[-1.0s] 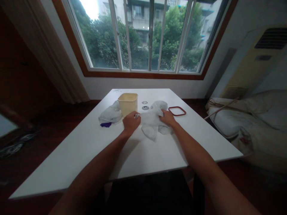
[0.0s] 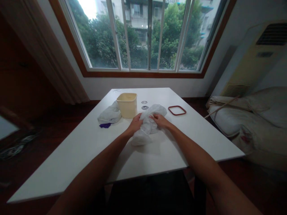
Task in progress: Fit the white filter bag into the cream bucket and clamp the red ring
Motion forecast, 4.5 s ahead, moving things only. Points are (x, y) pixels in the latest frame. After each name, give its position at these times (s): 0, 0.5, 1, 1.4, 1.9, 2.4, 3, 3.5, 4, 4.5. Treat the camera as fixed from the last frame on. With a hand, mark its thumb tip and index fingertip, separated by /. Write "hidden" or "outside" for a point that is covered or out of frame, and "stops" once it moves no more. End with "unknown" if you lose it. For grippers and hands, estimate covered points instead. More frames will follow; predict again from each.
filled white plastic bag: (149, 124) (148, 121) (150, 115) (152, 113) (149, 114) (150, 114) (143, 118) (145, 115) (149, 111) (152, 112)
left hand: (147, 119)/(148, 115) (140, 119)/(142, 115) (133, 120)/(137, 113) (151, 128)/(145, 115) (146, 126)/(147, 124) (142, 124)/(138, 129) (147, 117)/(150, 114) (148, 127)/(144, 126) (142, 120)/(145, 118) (145, 126)/(149, 125)
right hand: (149, 118)/(149, 120) (157, 118)/(153, 114) (167, 112)/(165, 111) (149, 117)/(153, 118) (147, 131)/(145, 122) (157, 118)/(153, 114) (144, 125)/(146, 124) (151, 124)/(146, 123) (144, 123)/(142, 120) (152, 126)/(152, 126)

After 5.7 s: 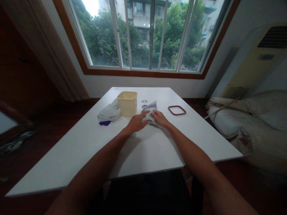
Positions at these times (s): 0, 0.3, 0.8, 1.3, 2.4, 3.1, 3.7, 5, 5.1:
left hand: (147, 121)/(149, 112) (148, 120)/(151, 115) (149, 118)/(148, 120) (150, 117)/(150, 120) (148, 116)/(149, 115) (147, 116)/(145, 115) (140, 115)/(139, 113) (145, 116)/(144, 111) (145, 118)/(146, 112)
right hand: (150, 113)/(151, 116) (150, 114)/(151, 116) (150, 120)/(149, 113) (152, 116)/(150, 110) (155, 110)/(154, 110) (155, 113)/(156, 115) (162, 110)/(163, 112) (148, 114)/(148, 123) (151, 110)/(149, 121)

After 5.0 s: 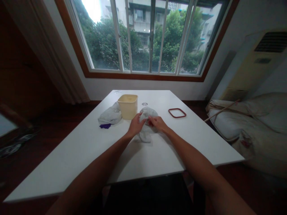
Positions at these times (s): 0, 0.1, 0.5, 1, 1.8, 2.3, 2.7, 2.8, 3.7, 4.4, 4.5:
filled white plastic bag: (148, 119) (148, 120) (148, 118) (155, 118) (150, 114) (149, 111) (149, 109) (149, 109) (145, 117) (149, 117) (149, 117)
left hand: (146, 119)/(144, 114) (146, 121)/(147, 115) (148, 127)/(154, 128) (148, 125)/(155, 122) (144, 119)/(144, 120) (149, 118)/(150, 116) (149, 118)/(151, 121) (150, 119)/(150, 122) (143, 121)/(144, 120) (149, 122)/(149, 122) (150, 122)/(150, 122)
right hand: (148, 117)/(149, 126) (151, 113)/(150, 124) (149, 119)/(149, 124) (158, 114)/(157, 115) (156, 114)/(155, 117) (150, 118)/(150, 121) (151, 125)/(148, 122) (153, 123)/(150, 120) (149, 122)/(147, 119) (151, 122)/(149, 119) (152, 121)/(150, 119)

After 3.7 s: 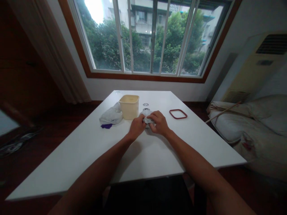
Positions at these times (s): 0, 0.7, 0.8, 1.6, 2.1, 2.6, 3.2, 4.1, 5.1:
filled white plastic bag: (147, 117) (150, 117) (150, 117) (158, 106) (172, 104) (174, 106) stops
empty white plastic bag: (111, 115) (111, 115) (111, 115) (111, 115) (111, 115) (111, 115) (111, 115) (120, 112) (140, 128)
cream bucket: (130, 107) (130, 107) (130, 107) (130, 107) (130, 107) (129, 106) (141, 108) (155, 107) (155, 107)
left hand: (144, 121)/(145, 121) (150, 122)/(150, 123) (151, 123)/(151, 123) (145, 120)/(147, 114) (131, 112)/(125, 102) (130, 112)/(119, 102) (139, 117)/(135, 107) (119, 114)/(117, 116) (130, 118)/(128, 111)
right hand: (150, 123)/(148, 120) (152, 123)/(149, 119) (153, 122)/(151, 119) (162, 113)/(160, 112) (176, 106)/(174, 106) (154, 107)/(154, 102) (146, 112)/(148, 104) (153, 119)/(151, 117) (152, 126)/(150, 120)

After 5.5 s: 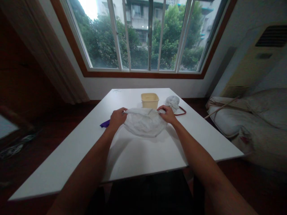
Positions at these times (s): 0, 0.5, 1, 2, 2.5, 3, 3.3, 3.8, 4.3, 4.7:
empty white plastic bag: (143, 122) (146, 117) (136, 115) (133, 113) (125, 107) (122, 108) stops
purple cloth: (105, 124) (105, 124) (105, 124) (105, 124) (105, 124) (128, 124) (143, 124) (146, 120) (145, 119) (146, 122)
left hand: (125, 113)/(127, 111) (124, 110)/(125, 110) (121, 105)/(124, 105) (141, 121)/(138, 121) (122, 109)/(119, 106) unknown
right hand: (161, 114)/(158, 111) (168, 109)/(167, 107) (157, 113)/(154, 110) (143, 129)/(139, 122) (146, 125)/(144, 122) (147, 125)/(145, 124) (145, 121)/(144, 117) (150, 116)/(150, 116) (153, 115)/(152, 115) (153, 114)/(152, 115)

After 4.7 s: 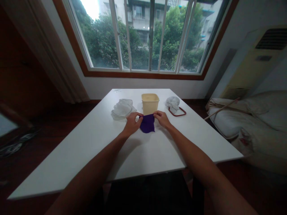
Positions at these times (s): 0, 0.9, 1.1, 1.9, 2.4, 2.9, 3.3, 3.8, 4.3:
cream bucket: (150, 105) (150, 105) (150, 105) (150, 104) (143, 110) (147, 112) (150, 117) (154, 119) (156, 121)
purple cloth: (147, 123) (148, 124) (148, 123) (149, 115) (148, 127) (162, 117) (163, 114) (150, 126) hidden
left hand: (142, 118)/(143, 117) (145, 124)/(145, 119) (144, 121)/(144, 120) (141, 116)/(136, 109) (145, 125)/(129, 104) (144, 125)/(135, 104) (145, 126)/(141, 108) (147, 127)/(145, 110) (149, 128)/(149, 114)
right hand: (154, 115)/(153, 116) (151, 123)/(148, 119) (152, 120)/(150, 119) (153, 111)/(152, 110) (150, 121)/(151, 122) (165, 105)/(166, 110) (158, 112)/(159, 114) (148, 127)/(147, 129) unknown

